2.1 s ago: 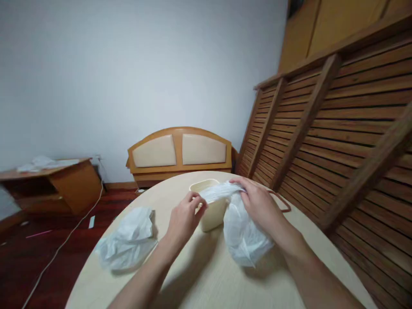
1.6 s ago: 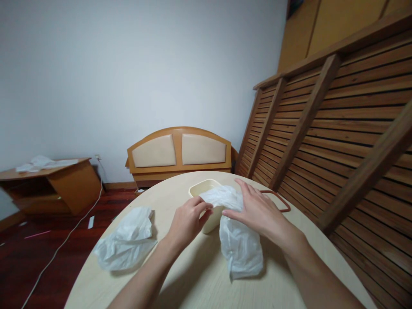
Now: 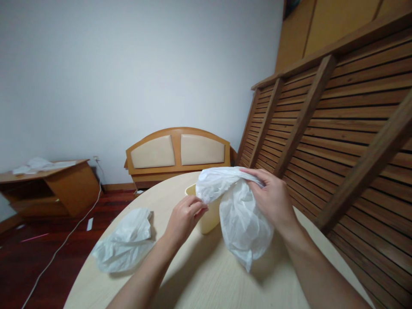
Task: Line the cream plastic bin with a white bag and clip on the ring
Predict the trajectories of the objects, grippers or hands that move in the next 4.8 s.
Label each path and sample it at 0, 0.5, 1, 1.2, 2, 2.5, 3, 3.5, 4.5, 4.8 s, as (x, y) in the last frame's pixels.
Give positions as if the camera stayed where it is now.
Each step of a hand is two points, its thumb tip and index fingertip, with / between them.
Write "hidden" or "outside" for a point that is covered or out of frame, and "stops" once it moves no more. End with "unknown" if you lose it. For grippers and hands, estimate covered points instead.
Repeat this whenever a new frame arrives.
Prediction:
filled white plastic bag: (239, 210) (248, 211) (247, 237) (247, 237) (224, 230) (207, 231) (208, 242) (212, 254) (206, 249) (207, 250)
cream plastic bin: (205, 208) (199, 200) (202, 198) stops
left hand: (206, 208)/(206, 209) (193, 199)/(194, 201) (217, 211)/(213, 192) (230, 227)/(226, 195) (221, 230)/(223, 211) (194, 221)/(199, 214) (208, 229)/(201, 222) (195, 240)/(208, 240) (189, 248)/(202, 234) (204, 244)/(208, 239)
right hand: (248, 178)/(238, 169) (256, 175)/(246, 165) (237, 206)/(223, 204) (233, 208)/(215, 200) (233, 206)/(220, 197) (236, 217)/(224, 207) (233, 208)/(233, 219) (234, 226)/(231, 223) (237, 215)/(235, 215) (229, 233)/(226, 209)

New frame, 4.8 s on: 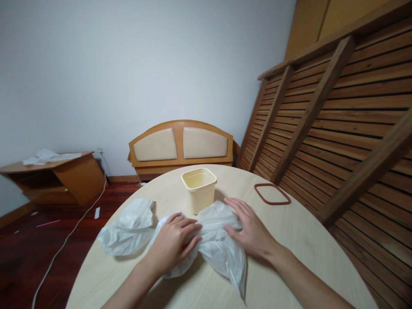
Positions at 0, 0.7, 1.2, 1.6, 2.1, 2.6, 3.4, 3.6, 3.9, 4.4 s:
filled white plastic bag: (202, 240) (201, 245) (194, 233) (181, 239) (177, 238) (176, 237) (176, 236) (176, 235) (176, 234) (174, 228)
left hand: (199, 235)/(204, 230) (201, 241)/(205, 244) (201, 233)/(201, 226) (216, 247)/(218, 227) (213, 250)/(216, 237) (211, 246)/(217, 235) (205, 241)/(212, 232) (208, 250)/(214, 237) (203, 239)/(211, 233) (206, 223)/(209, 224)
right hand: (225, 225)/(223, 202) (225, 250)/(208, 238) (227, 232)/(213, 223) (231, 243)/(216, 229) (239, 242)/(219, 233) (227, 265)/(210, 225) (229, 243)/(220, 238) (230, 248)/(226, 239) (234, 240)/(223, 229) (237, 208)/(228, 205)

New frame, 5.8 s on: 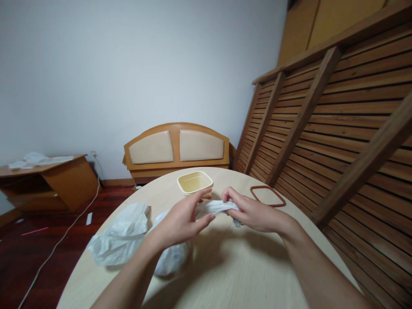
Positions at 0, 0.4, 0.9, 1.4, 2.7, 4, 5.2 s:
filled white plastic bag: (173, 245) (170, 240) (169, 240) (166, 240) (165, 240) (166, 243) (192, 242)
left hand: (213, 217)/(213, 192) (211, 213)/(215, 220) (219, 216)/(214, 193) (208, 203)/(215, 206) (209, 202)/(215, 194) (210, 201)/(207, 199) (209, 202)/(213, 205)
right hand: (226, 210)/(224, 206) (223, 216)/(221, 210) (220, 210)/(213, 207) (213, 228)/(203, 202) (211, 207)/(206, 189) (210, 203)/(200, 193) (237, 201)/(234, 204)

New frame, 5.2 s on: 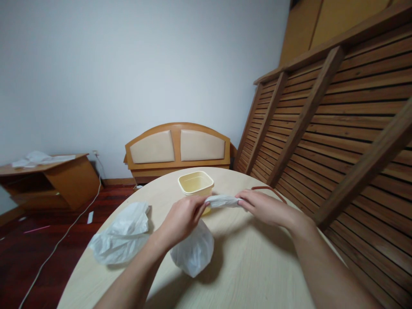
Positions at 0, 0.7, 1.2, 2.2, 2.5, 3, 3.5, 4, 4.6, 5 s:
filled white plastic bag: (193, 242) (192, 247) (187, 244) (187, 247) (204, 238) (208, 245) (204, 238) (204, 238) (208, 239) (210, 238)
left hand: (210, 202)/(214, 205) (212, 204)/(212, 208) (211, 206)/(210, 215) (208, 198)/(204, 215) (212, 199)/(217, 204) (222, 211)/(230, 206) (211, 199)/(213, 206) (210, 202)/(213, 211) (219, 209)/(221, 214) (216, 212)/(217, 217)
right hand: (239, 201)/(235, 204) (211, 213)/(201, 191) (218, 214)/(218, 211) (219, 201)/(229, 213) (216, 201)/(214, 209) (215, 215)/(209, 218) (218, 213)/(210, 210) (222, 215)/(213, 217) (214, 199)/(216, 204) (212, 196)/(219, 196)

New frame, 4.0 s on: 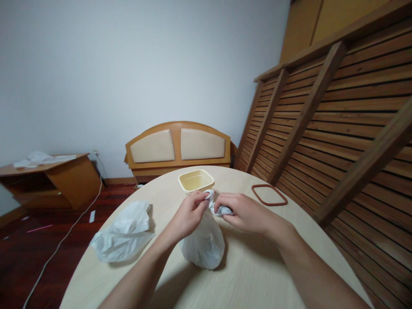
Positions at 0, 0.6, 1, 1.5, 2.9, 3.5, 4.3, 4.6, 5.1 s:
filled white plastic bag: (205, 236) (209, 237) (210, 236) (209, 232) (207, 225) (211, 240) (210, 232) (208, 239) (207, 246)
left hand: (210, 200)/(213, 209) (219, 207)/(221, 212) (216, 210)/(218, 215) (210, 197)/(217, 201) (210, 192)/(213, 192) (215, 196)/(216, 198) (212, 199)/(216, 195) (209, 207)/(217, 193) (215, 215)/(223, 219)
right hand: (223, 213)/(214, 215) (215, 197)/(217, 203) (212, 194)/(219, 194) (211, 201)/(211, 202) (201, 218)/(207, 204) (212, 211)/(207, 201) (214, 212)/(207, 189) (218, 218)/(211, 200) (222, 218)/(212, 222)

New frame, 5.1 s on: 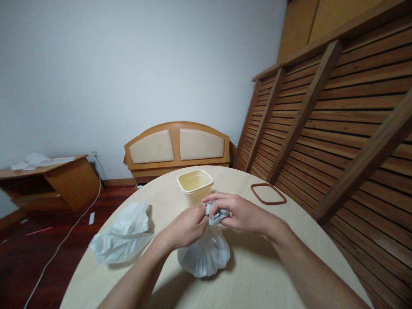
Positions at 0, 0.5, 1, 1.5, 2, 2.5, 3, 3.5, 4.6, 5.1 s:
filled white plastic bag: (205, 246) (206, 241) (207, 241) (207, 243) (207, 239) (209, 233) (209, 238) (211, 240) (215, 246) (215, 240)
left hand: (213, 215)/(221, 219) (216, 208)/(215, 201) (218, 213)/(210, 200) (218, 214)/(206, 202) (218, 208)/(209, 197) (213, 200)/(204, 194) (220, 206)/(207, 196) (217, 210)/(214, 197) (218, 209)/(219, 201) (218, 210)/(220, 201)
right hand: (220, 218)/(210, 222) (227, 209)/(218, 211) (223, 209)/(210, 209) (224, 212)/(211, 214) (215, 208)/(209, 201) (217, 201)/(207, 195) (214, 206)/(208, 203) (217, 206)/(215, 195) (219, 208)/(222, 207) (220, 204)/(221, 203)

